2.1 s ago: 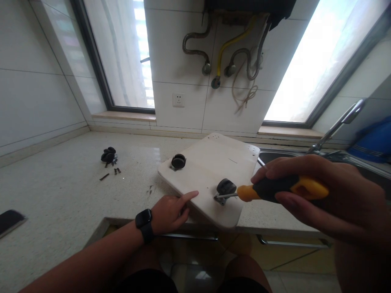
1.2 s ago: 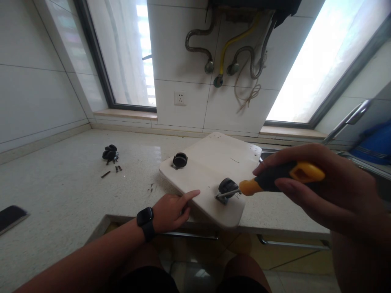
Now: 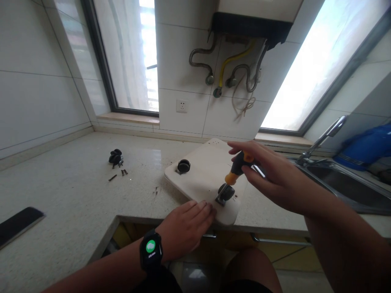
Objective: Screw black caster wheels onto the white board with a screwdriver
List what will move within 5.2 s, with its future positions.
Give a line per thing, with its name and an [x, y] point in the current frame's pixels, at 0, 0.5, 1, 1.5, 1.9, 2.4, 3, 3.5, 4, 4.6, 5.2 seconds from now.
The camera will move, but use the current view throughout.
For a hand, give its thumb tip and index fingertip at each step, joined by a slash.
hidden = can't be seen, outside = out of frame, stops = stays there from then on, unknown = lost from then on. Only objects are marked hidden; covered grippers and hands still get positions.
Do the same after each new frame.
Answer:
yellow and black screwdriver: [233, 173] [238, 170] [239, 164] [238, 161] [238, 160] [236, 159] [234, 158] [233, 158] [234, 160] [233, 159] [231, 161]
white board: [210, 177] [213, 177] [214, 175] [214, 173] stops
left hand: [204, 234]/[215, 211] [222, 230]/[233, 224] [228, 221]/[235, 217] [231, 219]/[235, 216] [234, 215]/[237, 215] stops
right hand: [242, 167]/[228, 146] [245, 163]/[231, 141] [245, 158]/[236, 136] [241, 157]/[236, 138] [234, 160]/[235, 141] [235, 156]/[231, 139] [238, 153]/[231, 136] [240, 154]/[230, 134] [240, 152]/[231, 138] [238, 151]/[228, 136] [230, 156]/[228, 142]

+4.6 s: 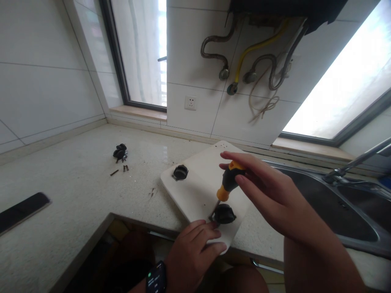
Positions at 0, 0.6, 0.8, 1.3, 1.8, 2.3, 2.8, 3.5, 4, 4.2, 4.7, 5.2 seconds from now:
yellow and black screwdriver: [226, 187] [223, 188] [227, 189] [219, 186] [222, 185] [220, 185] [223, 186] [219, 187] [217, 187] [220, 188] [225, 186] [279, 211]
right hand: [234, 176]/[223, 155] [224, 181]/[223, 162] [222, 173]/[236, 169] [226, 181]/[216, 155] [230, 178]/[218, 155] [227, 174]/[217, 154] [227, 175]/[218, 151] [222, 179]/[217, 157] [222, 183]/[214, 158] [223, 184]/[219, 161] [227, 187]/[228, 159] [287, 215]/[318, 189]

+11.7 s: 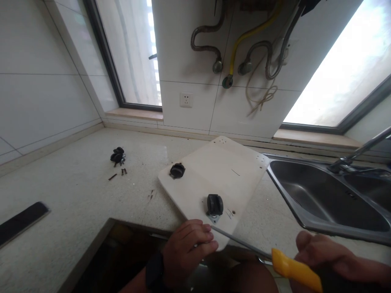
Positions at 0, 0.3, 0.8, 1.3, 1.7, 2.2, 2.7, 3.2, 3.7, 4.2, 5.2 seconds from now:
yellow and black screwdriver: hidden [270, 231] [270, 231] [265, 229] [260, 208] [233, 176] [230, 176] [233, 178] [229, 182] [227, 180] [256, 205]
left hand: [211, 247]/[217, 246] [199, 244]/[203, 243] [164, 222]/[173, 208] [177, 204]/[165, 187] unknown

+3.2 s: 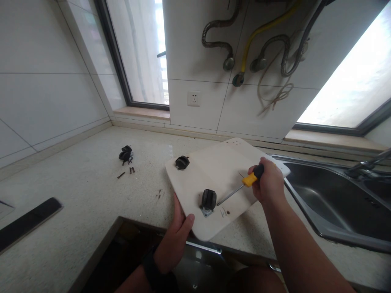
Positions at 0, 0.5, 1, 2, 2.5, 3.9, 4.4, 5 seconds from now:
yellow and black screwdriver: [246, 181] [242, 185] [240, 183] [272, 211] [263, 216] [262, 231] [263, 232] [275, 245]
small dark screw: hidden hidden hidden hidden hidden [133, 156] [184, 180] [203, 211]
left hand: [190, 211]/[176, 192] [189, 210]/[175, 191] [190, 210]/[175, 191] [195, 210]/[177, 192] [147, 176]/[151, 179] [136, 157]/[134, 156] [186, 182]/[185, 179] [202, 211]/[200, 210]
right hand: [260, 157]/[261, 163] [256, 158]/[258, 164] [254, 155]/[256, 161] [293, 199]/[285, 201] [287, 207]/[277, 207] [289, 218]/[279, 217] [298, 225]/[284, 224] [333, 252]/[310, 246]

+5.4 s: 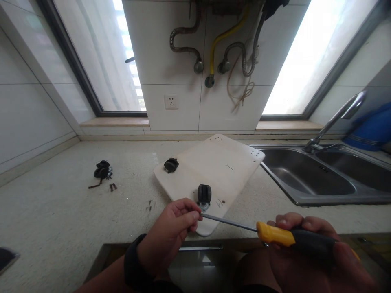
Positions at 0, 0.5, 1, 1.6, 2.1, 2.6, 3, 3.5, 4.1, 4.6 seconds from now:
yellow and black screwdriver: [275, 234] [270, 230] [284, 223] [249, 207] [196, 182] [193, 184] [199, 181] [196, 182] [191, 187] [188, 187]
white board: [210, 176] [210, 176] [210, 176] [210, 176] [198, 175] [192, 179] [186, 188] stops
small dark screw: [201, 214] [202, 215] [210, 216] [197, 207] hidden hidden hidden hidden hidden hidden
left hand: [202, 215]/[199, 212] [205, 218]/[202, 214] [185, 230]/[192, 218] [185, 226]/[194, 218] [183, 232]/[195, 216] [186, 236]/[195, 215] stops
right hand: [338, 239]/[308, 230] [306, 234]/[296, 224] [310, 218]/[313, 213] [256, 200]/[262, 193] [205, 176]/[186, 158] [199, 175]/[179, 143] [204, 171]/[183, 141] [201, 172]/[180, 144] [191, 178]/[176, 150] [186, 173]/[173, 145]

